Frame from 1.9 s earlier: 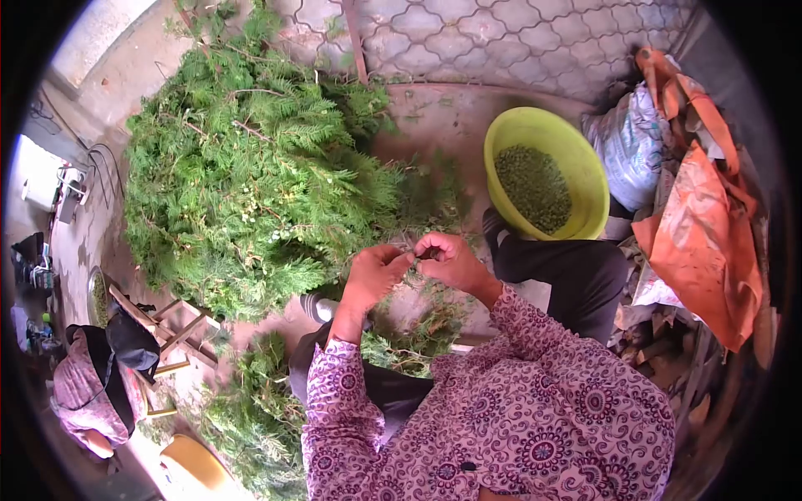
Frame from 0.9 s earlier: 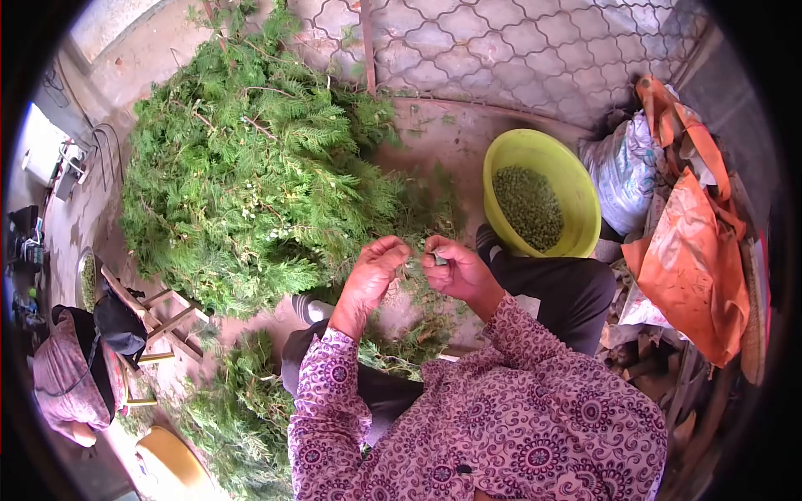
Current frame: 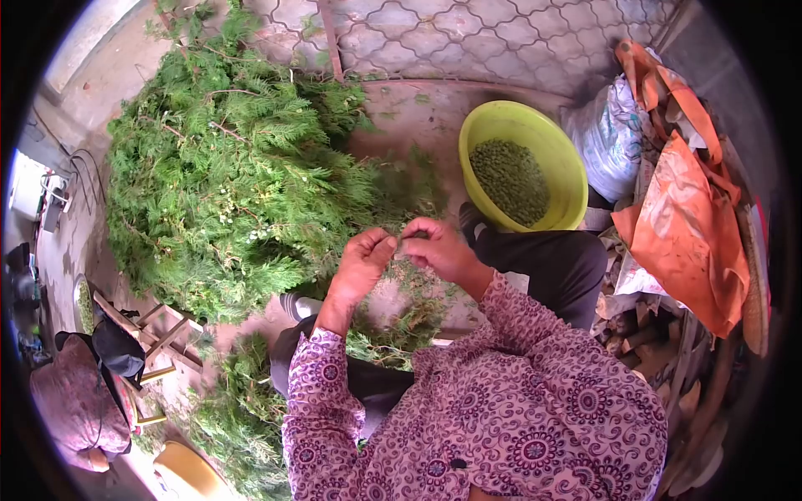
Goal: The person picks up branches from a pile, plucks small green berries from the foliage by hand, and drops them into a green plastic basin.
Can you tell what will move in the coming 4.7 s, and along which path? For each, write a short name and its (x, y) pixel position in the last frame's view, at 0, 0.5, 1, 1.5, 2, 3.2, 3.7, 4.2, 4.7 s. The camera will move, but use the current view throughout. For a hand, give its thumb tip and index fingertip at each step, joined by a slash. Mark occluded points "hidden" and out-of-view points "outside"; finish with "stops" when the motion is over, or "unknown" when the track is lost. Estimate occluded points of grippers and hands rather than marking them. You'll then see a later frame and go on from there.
left hand: (395, 242)/(394, 251) (179, 379)/(174, 364) (277, 216)/(290, 218) (303, 200)/(320, 199) (312, 202)/(326, 210) (326, 208)/(337, 216) (323, 215)/(335, 220) (329, 211)/(340, 218) (330, 211)/(341, 218)
right hand: (405, 247)/(404, 241) (551, 178)/(558, 168) (455, 242)/(456, 230) (451, 270)/(454, 261) (430, 237)/(435, 228) (432, 215)/(439, 220) (418, 269)/(425, 270) (429, 212)/(432, 210) (402, 217)/(405, 218)

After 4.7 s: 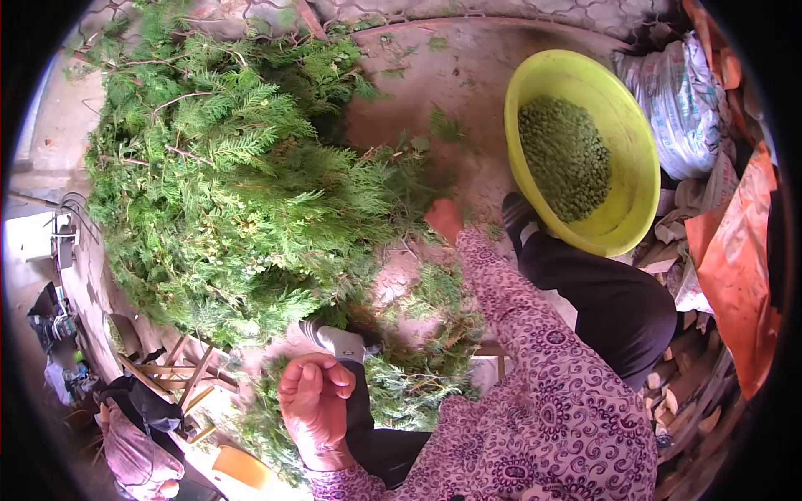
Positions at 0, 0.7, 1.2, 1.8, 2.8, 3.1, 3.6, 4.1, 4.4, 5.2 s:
forked cypress branch with berries: (407, 188) (381, 261) (380, 340) (350, 420) (324, 326) (347, 323) (387, 329) (409, 345) (394, 344) (404, 347)
left hand: (306, 368)/(327, 364) (264, 398)/(282, 393) (306, 403)/(319, 395) (332, 392)/(316, 377) (308, 360)/(321, 342) (333, 355)/(350, 347) (394, 349)/(411, 351) (410, 363)/(424, 345) (378, 347)/(407, 338) (413, 361)/(407, 336)
right hand: (428, 214)/(433, 214) (433, 271)/(435, 272) (410, 348)/(412, 343) (273, 493)/(284, 486) (455, 263)/(424, 244) (507, 216)/(493, 223) (428, 356)/(406, 326) (433, 350)/(430, 332) (440, 355)/(440, 335) (437, 345)/(428, 328)

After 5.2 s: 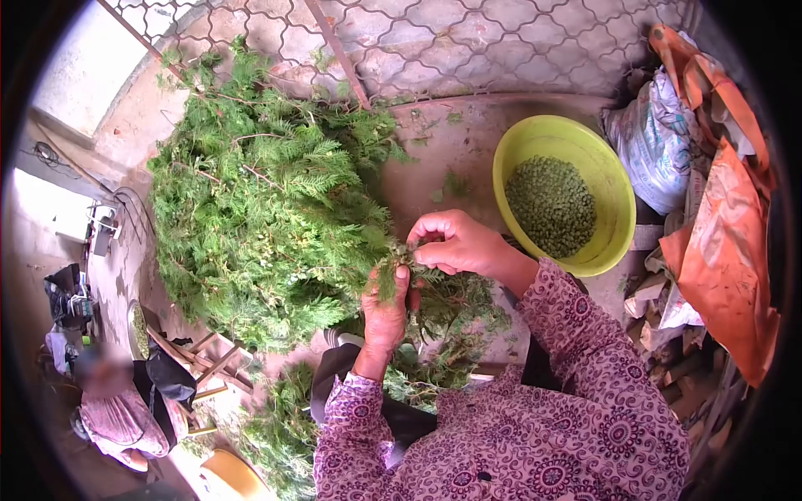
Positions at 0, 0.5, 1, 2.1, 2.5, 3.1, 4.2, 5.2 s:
forked cypress branch with berries: (403, 273) (392, 282) (379, 281) (385, 285) (387, 281) (410, 283) (330, 288) (360, 249)
left hand: (407, 270)/(405, 263) (397, 280)/(398, 271) (378, 275)/(379, 271) (384, 284)/(388, 281) (396, 287)/(398, 283) (406, 295)/(406, 288) (271, 269)/(288, 258) (385, 270)/(378, 253)
right hand: (419, 253)/(416, 249) (421, 264)/(395, 258) (473, 203)/(428, 185) (440, 271)/(420, 261) (402, 267)/(398, 262) (438, 286)/(431, 278) (420, 315)/(402, 290) (420, 256)/(411, 244)

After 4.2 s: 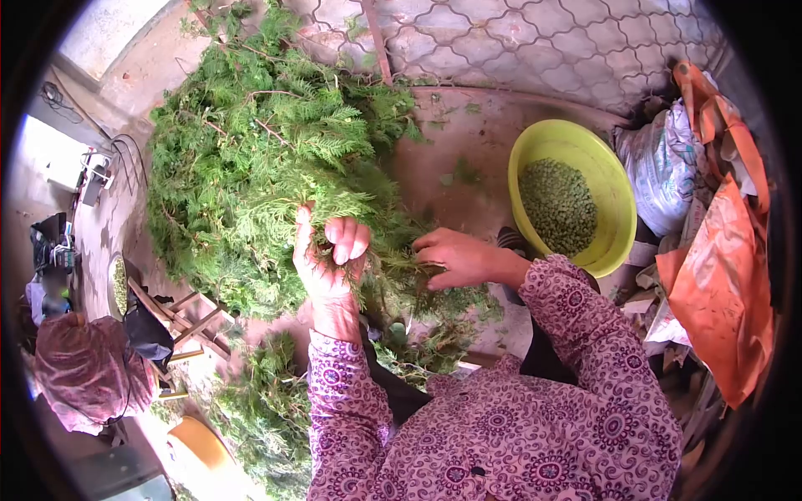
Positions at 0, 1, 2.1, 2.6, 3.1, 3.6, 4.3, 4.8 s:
forked cypress branch with berries: (351, 244) (392, 207) (318, 234) (281, 233) (273, 232) (301, 231) (322, 244) (373, 236)
leafy cypress offshoot with thin stem: hidden (450, 241) (484, 160) (435, 238) (447, 264) (438, 290) hidden hidden
left hand: (295, 213)/(317, 203) (412, 233)/(406, 215) (277, 228)/(290, 226) (233, 238)/(240, 233) (200, 270)/(205, 262) (236, 246)/(243, 233) (257, 231)/(267, 224) (320, 213)/(328, 215)
right hand: (435, 287)/(419, 260) (457, 220)/(447, 208) (544, 149)/(542, 134) (477, 203)/(463, 201) (480, 203)/(475, 193) (419, 265)/(412, 248) (481, 202)/(481, 180) (434, 246)/(430, 241)

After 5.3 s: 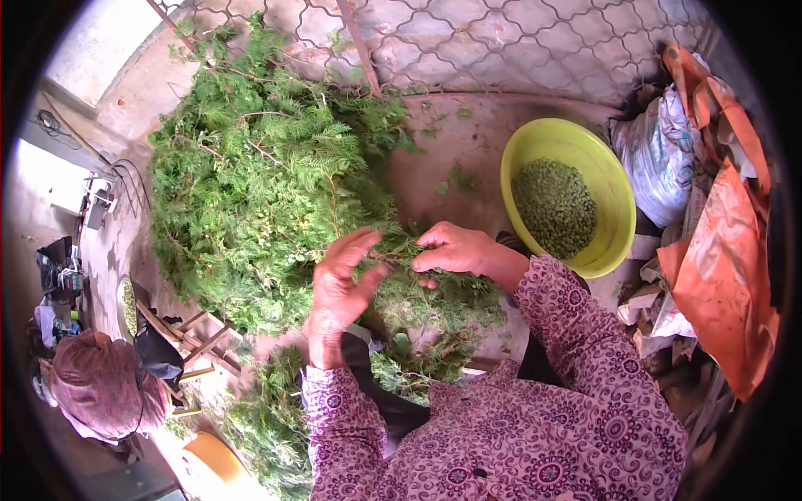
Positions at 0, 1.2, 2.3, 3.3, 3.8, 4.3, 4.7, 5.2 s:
forked cypress branch with berries: (388, 261) (401, 259) (403, 262) (391, 255) (396, 267) (405, 280) (408, 265) (391, 272)
left hand: (384, 271)/(378, 237) (418, 277)/(420, 276) (421, 282)/(423, 290) (375, 251)/(371, 267) (421, 293)/(420, 272) (469, 300)/(477, 290) (475, 303)/(484, 291) (478, 320)/(489, 307)
right hand: (414, 269)/(421, 274) (417, 270)/(428, 263) (425, 272)/(416, 261) (412, 282)/(408, 275) (455, 274)/(465, 280) (495, 211)/(494, 188) (432, 225)/(427, 227) (405, 233)/(405, 235)

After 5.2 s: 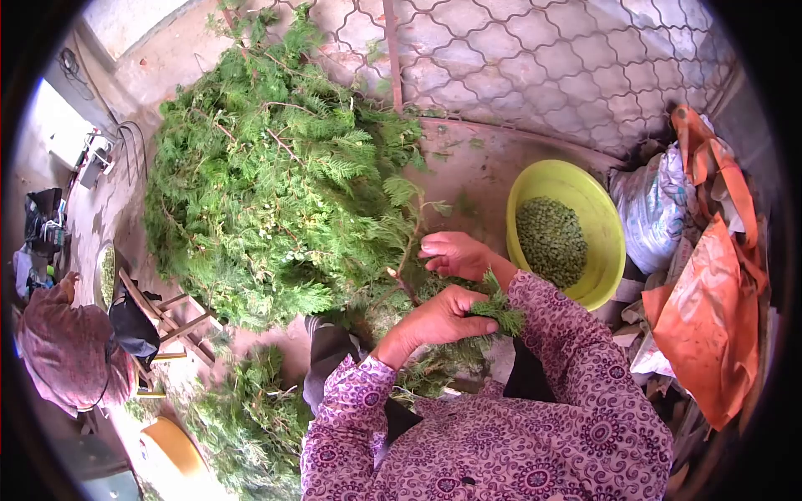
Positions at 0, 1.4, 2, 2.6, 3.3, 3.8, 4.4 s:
forked cypress branch with berries: (420, 276) (404, 262) (408, 267) (408, 259) (397, 250) (409, 248) (412, 253)
left hand: (497, 329)/(507, 318) (387, 245)/(390, 253) (409, 258)/(409, 259) (403, 265)/(399, 266) (388, 262)/(388, 257) (388, 250)/(387, 242) (408, 255)/(400, 243)
right hand: (424, 244)/(422, 247) (443, 221)/(430, 204) (430, 238)/(419, 234) (451, 232)/(455, 223) (438, 241)/(440, 259) (430, 268)/(446, 270) (433, 291)/(438, 290)

